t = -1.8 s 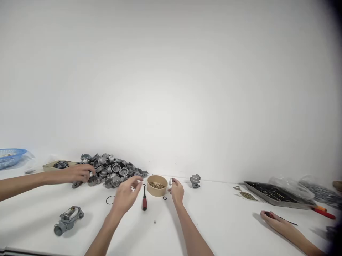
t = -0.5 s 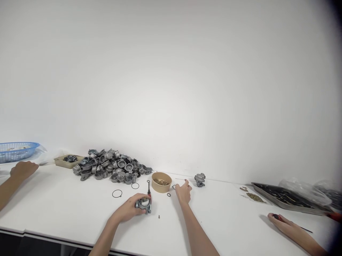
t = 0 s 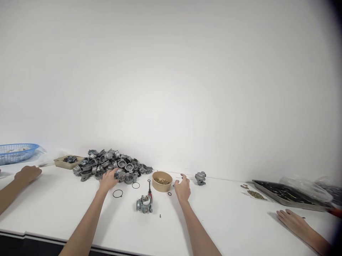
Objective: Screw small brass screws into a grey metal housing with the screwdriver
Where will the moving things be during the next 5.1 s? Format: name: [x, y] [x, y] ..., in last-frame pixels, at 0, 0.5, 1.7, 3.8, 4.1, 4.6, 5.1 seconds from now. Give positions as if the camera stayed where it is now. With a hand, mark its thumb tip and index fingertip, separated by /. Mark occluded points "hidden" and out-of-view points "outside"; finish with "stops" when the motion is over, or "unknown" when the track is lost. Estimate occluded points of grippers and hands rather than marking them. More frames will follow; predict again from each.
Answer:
grey metal housing cover: hidden [113, 177] [151, 179] [149, 192] stops
small brass screw: hidden hidden hidden hidden [157, 175] [147, 183] [147, 183]
left hand: [120, 179]/[119, 170] [118, 177]/[114, 173] [149, 182]/[149, 192] [144, 205]/[148, 197] [138, 189]/[142, 181] [146, 184]/[148, 182] [146, 184]/[148, 183]
right hand: [180, 181]/[182, 175] [148, 193]/[146, 190] [149, 186]/[154, 171] [159, 179]/[160, 181] [157, 173]/[155, 175] [147, 183]/[147, 183] [147, 183]/[147, 184]

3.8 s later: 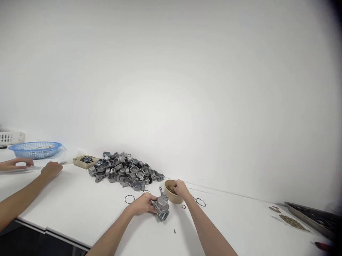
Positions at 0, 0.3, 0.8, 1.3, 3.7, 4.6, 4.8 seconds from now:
small brass screw: hidden [172, 183] [162, 190] [162, 191] hidden hidden hidden
left hand: [158, 214]/[162, 206] [153, 197]/[156, 188] [161, 193]/[163, 190] [162, 192]/[163, 191] [143, 199]/[146, 198] [159, 194]/[164, 191] [159, 192]/[162, 190]
right hand: [173, 188]/[174, 189] [172, 181]/[169, 183] [163, 191]/[162, 191] [163, 191]/[163, 192] unknown

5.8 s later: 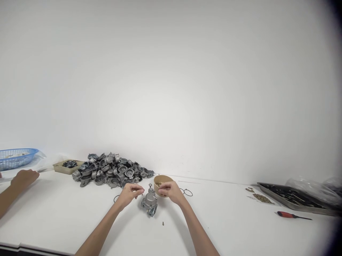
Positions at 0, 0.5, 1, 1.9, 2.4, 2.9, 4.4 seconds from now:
small brass screw: [144, 191] [145, 197] [145, 198] [145, 197] hidden hidden hidden
small brass screw: [159, 191] [156, 197] [156, 198] [157, 199] [156, 200] [156, 202] hidden
left hand: [144, 190]/[144, 193] [146, 195]/[146, 197] [144, 197]/[147, 199] [144, 196]/[146, 198] [147, 214]/[145, 198] [147, 208]/[145, 198] [151, 208]/[153, 194]
right hand: [158, 190]/[159, 191] [157, 198]/[157, 196] [156, 200]/[157, 198] [156, 201]/[157, 199] [157, 202]/[157, 200] [158, 203]/[156, 202] [159, 197]/[157, 193]

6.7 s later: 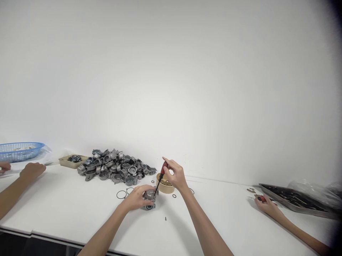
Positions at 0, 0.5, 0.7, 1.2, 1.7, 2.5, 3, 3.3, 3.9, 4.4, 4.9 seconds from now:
right hand: [165, 167]/[162, 158] [165, 168]/[161, 159] [165, 168]/[160, 160] [161, 171]/[156, 165] [158, 172]/[156, 163] [161, 170]/[159, 164] [160, 170]/[159, 164] [160, 170]/[159, 165] [159, 170]/[160, 165] [159, 169]/[163, 165] [158, 171]/[159, 166]

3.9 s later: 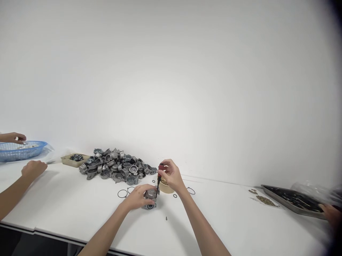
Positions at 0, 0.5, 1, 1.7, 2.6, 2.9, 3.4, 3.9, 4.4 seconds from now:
left hand: [155, 203]/[157, 190] [155, 203]/[157, 190] [155, 203]/[157, 190] [155, 203]/[157, 190] [155, 204]/[157, 190] [155, 203]/[157, 190] [147, 209]/[152, 189] [159, 208]/[155, 189] [157, 207]/[154, 187]
right hand: [160, 170]/[161, 165] [160, 169]/[164, 165] [159, 171]/[160, 166] [160, 172]/[159, 163] [157, 175]/[156, 162] [157, 173]/[156, 162] [161, 171]/[161, 159] [155, 172]/[153, 160] [154, 172]/[153, 160]

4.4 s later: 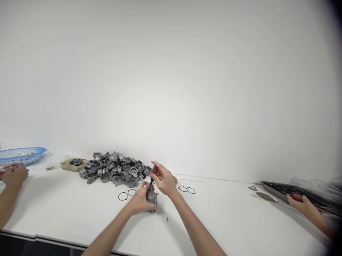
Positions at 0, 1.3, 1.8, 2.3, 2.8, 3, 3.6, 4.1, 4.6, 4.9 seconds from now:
right hand: [153, 174]/[151, 162] [150, 173]/[147, 162] [149, 174]/[147, 164] [149, 174]/[149, 165] [149, 175]/[148, 164] [149, 176]/[149, 166] [147, 176]/[147, 168] [149, 177]/[146, 166] [148, 176]/[146, 168] [149, 175]/[148, 168]

